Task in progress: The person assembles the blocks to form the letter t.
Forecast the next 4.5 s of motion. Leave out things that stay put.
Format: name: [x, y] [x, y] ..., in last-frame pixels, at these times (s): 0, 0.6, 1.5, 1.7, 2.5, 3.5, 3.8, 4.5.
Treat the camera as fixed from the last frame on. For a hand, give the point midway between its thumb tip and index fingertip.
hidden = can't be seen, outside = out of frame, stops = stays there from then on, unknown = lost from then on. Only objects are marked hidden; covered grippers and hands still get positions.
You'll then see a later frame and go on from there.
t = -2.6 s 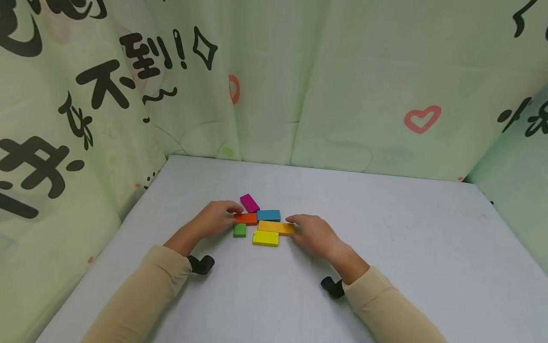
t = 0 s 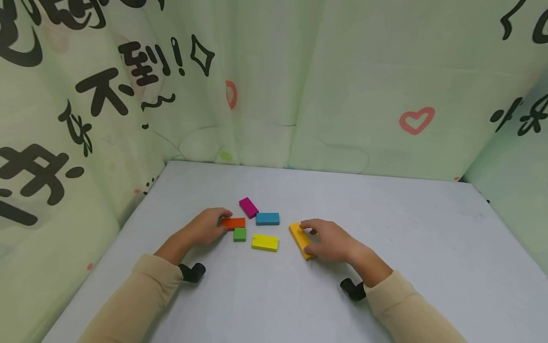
long light-orange block: [301, 241] [302, 240] [304, 245] [303, 247] [300, 255] [291, 270] [284, 279] [269, 286]
red-orange block: [234, 223] [234, 224] [228, 226] [226, 227] [223, 234] [221, 246] [225, 250] [236, 254]
left hand: [238, 221] [245, 222] [241, 225] [239, 227] [231, 233] [230, 246] [233, 250] [245, 254]
right hand: [309, 236] [305, 236] [308, 241] [308, 244] [309, 251] [300, 267] [292, 276] [276, 284]

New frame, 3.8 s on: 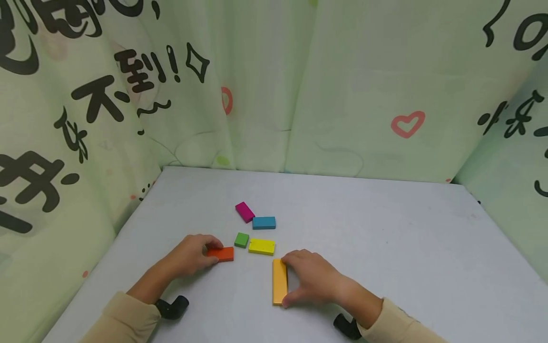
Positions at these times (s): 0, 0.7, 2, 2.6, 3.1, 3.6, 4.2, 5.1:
long light-orange block: [280, 282] [265, 289] [244, 288] [238, 287] [233, 286] stops
red-orange block: [221, 254] [232, 258] [232, 258] [230, 257] stops
left hand: [230, 254] [241, 258] [242, 258] [238, 256] [236, 256] [237, 258] [241, 264] [242, 265]
right hand: [288, 278] [273, 287] [252, 287] [247, 286] [243, 286] stops

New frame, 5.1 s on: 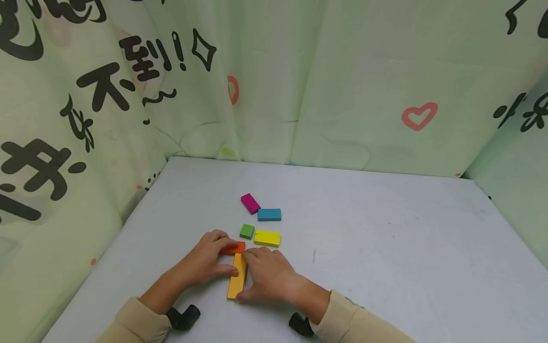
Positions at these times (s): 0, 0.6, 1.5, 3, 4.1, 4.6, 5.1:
yellow block: [267, 238] [267, 238] [267, 239] [264, 242] [260, 249] stops
right hand: [246, 274] [254, 265] [280, 239] [278, 241] [273, 247] stops

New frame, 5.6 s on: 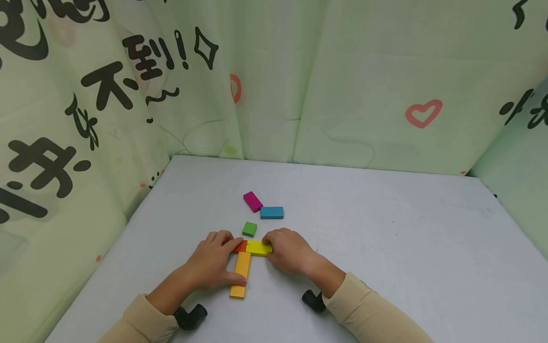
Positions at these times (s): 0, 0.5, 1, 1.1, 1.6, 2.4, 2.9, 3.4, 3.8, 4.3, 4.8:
right hand: [273, 247] [272, 247] [271, 247] [271, 247] [271, 247] [270, 246] [283, 218] [285, 209] [280, 212] [274, 215] [274, 215]

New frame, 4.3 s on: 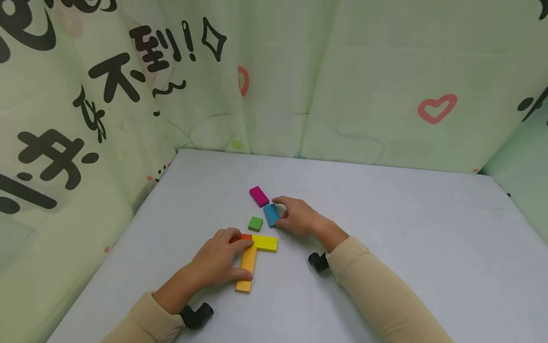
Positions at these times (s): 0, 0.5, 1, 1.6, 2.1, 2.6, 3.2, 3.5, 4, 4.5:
blue block: [272, 215] [272, 216] [263, 220] [260, 220] [255, 220] stops
small green square block: [255, 224] [255, 224] [251, 223] [247, 222] [242, 222] stops
right hand: [280, 211] [280, 211] [271, 217] [270, 216] [265, 217] stops

